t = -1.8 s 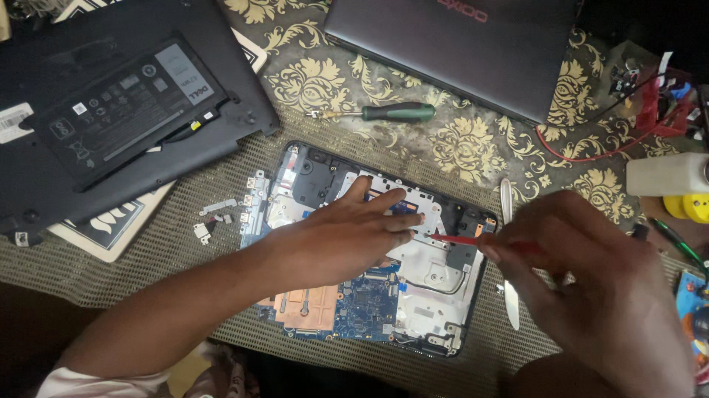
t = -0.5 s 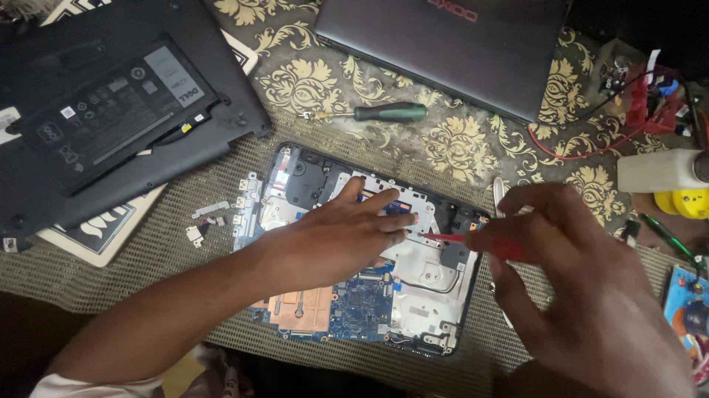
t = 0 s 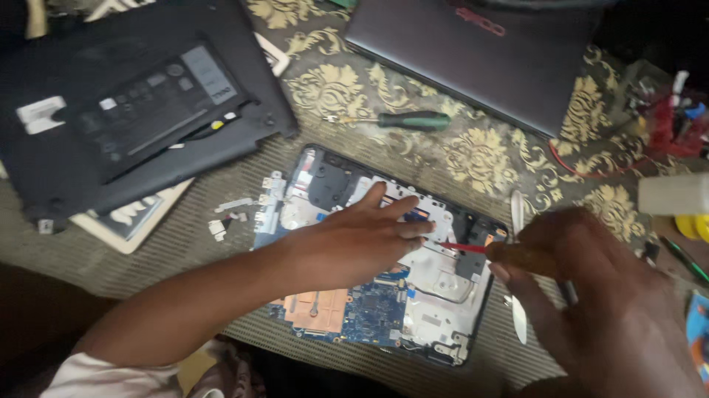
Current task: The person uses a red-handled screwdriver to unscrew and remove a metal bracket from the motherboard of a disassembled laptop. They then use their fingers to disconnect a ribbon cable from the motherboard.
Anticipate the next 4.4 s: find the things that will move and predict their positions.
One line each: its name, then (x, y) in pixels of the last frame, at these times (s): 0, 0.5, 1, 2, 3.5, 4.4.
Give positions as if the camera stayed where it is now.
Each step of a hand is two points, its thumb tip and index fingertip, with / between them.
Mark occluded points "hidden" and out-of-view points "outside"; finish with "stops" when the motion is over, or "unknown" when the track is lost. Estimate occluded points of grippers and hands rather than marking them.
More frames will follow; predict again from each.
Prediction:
red screwdriver with tan handle: (501, 253) (492, 269) (494, 261) (500, 267) (579, 199) (558, 204)
left hand: (374, 246)/(419, 242) (378, 252)/(390, 254) (378, 250)/(414, 242) (382, 265)/(419, 242) (345, 193)/(347, 150) (309, 109)/(309, 116)
right hand: (500, 268)/(497, 251) (520, 291)/(501, 272) (494, 271)/(509, 244) (495, 267)/(513, 276) (603, 233)/(586, 203) (545, 230)/(572, 197)

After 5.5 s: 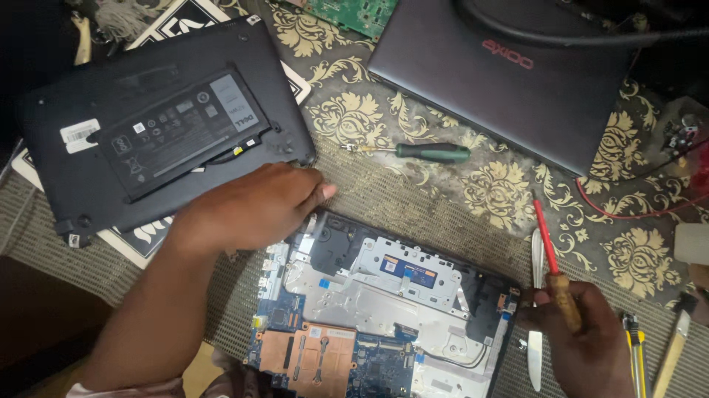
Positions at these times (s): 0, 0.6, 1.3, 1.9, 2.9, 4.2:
red screwdriver with tan handle: (556, 276) (578, 270) (586, 279) (565, 275) stops
green-handled screwdriver: (414, 151) (414, 151) (414, 151) (409, 166) (411, 172) (413, 160)
left hand: (335, 191)/(292, 212) (337, 161)/(309, 184) (343, 155)/(357, 154) (348, 152)/(359, 153) (337, 178)/(369, 164) (369, 185)/(380, 173)
right hand: (543, 301)/(543, 298) (556, 285)/(560, 277) (560, 290)/(576, 287) (545, 286)/(558, 281) stops

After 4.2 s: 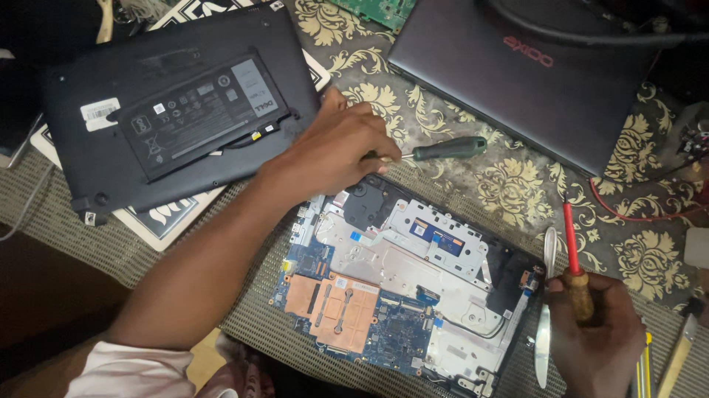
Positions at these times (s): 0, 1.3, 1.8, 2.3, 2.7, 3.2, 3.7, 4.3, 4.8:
red screwdriver with tan handle: (575, 273) (577, 267) (562, 260) (559, 264) (564, 263) stops
left hand: (389, 174)/(399, 162) (382, 260)/(403, 237) (298, 259)/(291, 253) (283, 339)/(293, 258) (290, 338)/(302, 261) (295, 337)/(306, 264) (296, 333)/(309, 264) (295, 334)/(307, 259) (302, 330)/(311, 265)
right hand: (556, 282)/(573, 282) (573, 284)/(584, 275) (561, 280)/(570, 272) (555, 301)/(565, 268) (482, 375)/(514, 323) (408, 381)/(435, 306) (408, 376)/(431, 304) (419, 381)/(431, 308) (405, 377)/(406, 304)

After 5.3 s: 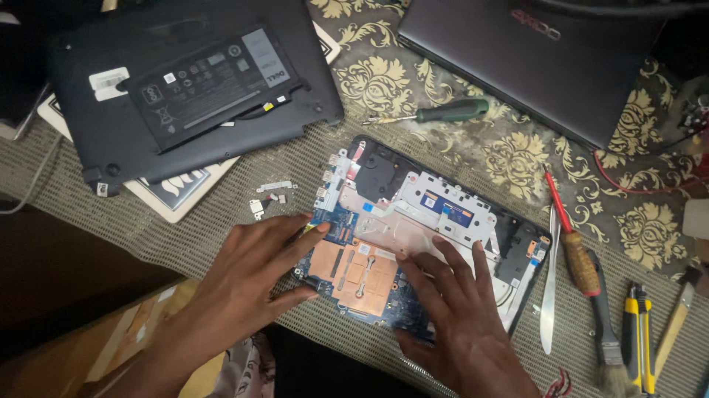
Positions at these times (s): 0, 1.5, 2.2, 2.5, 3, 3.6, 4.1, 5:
blue motherboard with copper heat plate: (374, 276) (376, 266) (375, 267) (377, 266) (380, 264) (387, 260) stops
left hand: (317, 294)/(322, 227) (318, 274)/(337, 215) (300, 268)/(324, 231) (309, 280)/(340, 257) (317, 279)/(343, 264) (403, 343)/(439, 285) (411, 352)/(441, 290) (405, 361)/(439, 303)
right hand: (395, 336)/(400, 260) (388, 321)/(407, 261) (401, 326)/(411, 267) (401, 328)/(411, 269) (405, 325)/(414, 264) (535, 330)/(537, 307) (555, 326)/(546, 315) (519, 330)/(514, 322)

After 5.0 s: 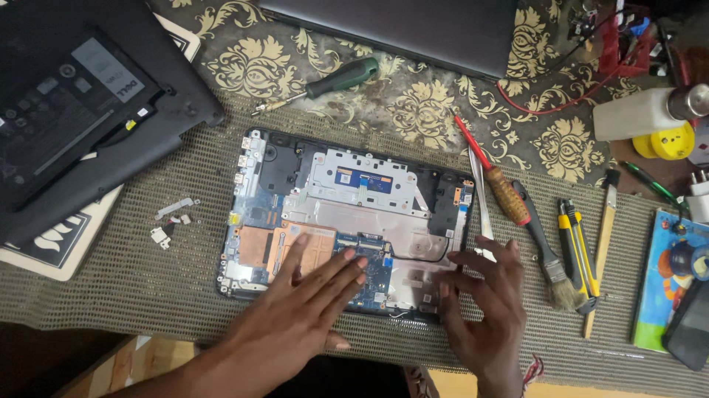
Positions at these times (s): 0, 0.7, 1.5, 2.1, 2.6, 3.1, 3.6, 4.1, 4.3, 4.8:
blue motherboard with copper heat plate: (314, 251) (305, 260) (298, 281) (290, 268) (288, 265) (274, 261) (281, 258) (289, 259) stops
left hand: (348, 348)/(367, 280) (263, 332)/(262, 260) (241, 327)/(238, 274) (248, 343)/(248, 294) (240, 336)/(232, 282) (229, 308)/(214, 258) (229, 302)/(205, 254) (220, 300)/(193, 250) (219, 299)/(194, 248) (216, 294)/(199, 247)
right hand: (445, 285)/(440, 278) (409, 291)/(399, 246) (396, 305)/(387, 269) (337, 316)/(288, 282) (334, 316)/(287, 291) (281, 277)/(224, 245) (283, 264)/(237, 239) (265, 185)/(208, 107) (271, 168)/(202, 94) (269, 160)/(202, 85)

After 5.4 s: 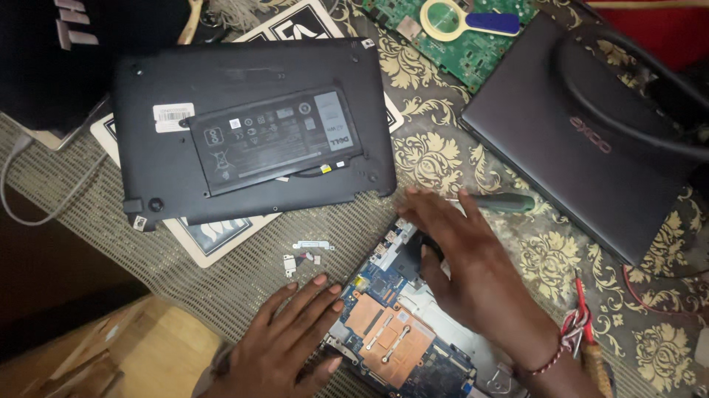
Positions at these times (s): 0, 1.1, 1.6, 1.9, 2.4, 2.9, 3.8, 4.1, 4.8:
left hand: (341, 360)/(342, 305) (334, 354)/(338, 304) (355, 331)/(365, 272) (368, 283)/(384, 238) (367, 285)/(385, 251) (367, 289)/(381, 254) (369, 283)/(381, 258) (367, 284)/(381, 260) (346, 282)/(350, 255)
right hand: (431, 249)/(409, 196) (398, 242)/(388, 228) (424, 319)/(421, 269) (399, 318)/(419, 259) (403, 309)/(425, 243) (423, 259)/(423, 192) (428, 288)/(408, 234) (425, 291)/(403, 234) (448, 279)/(438, 232)

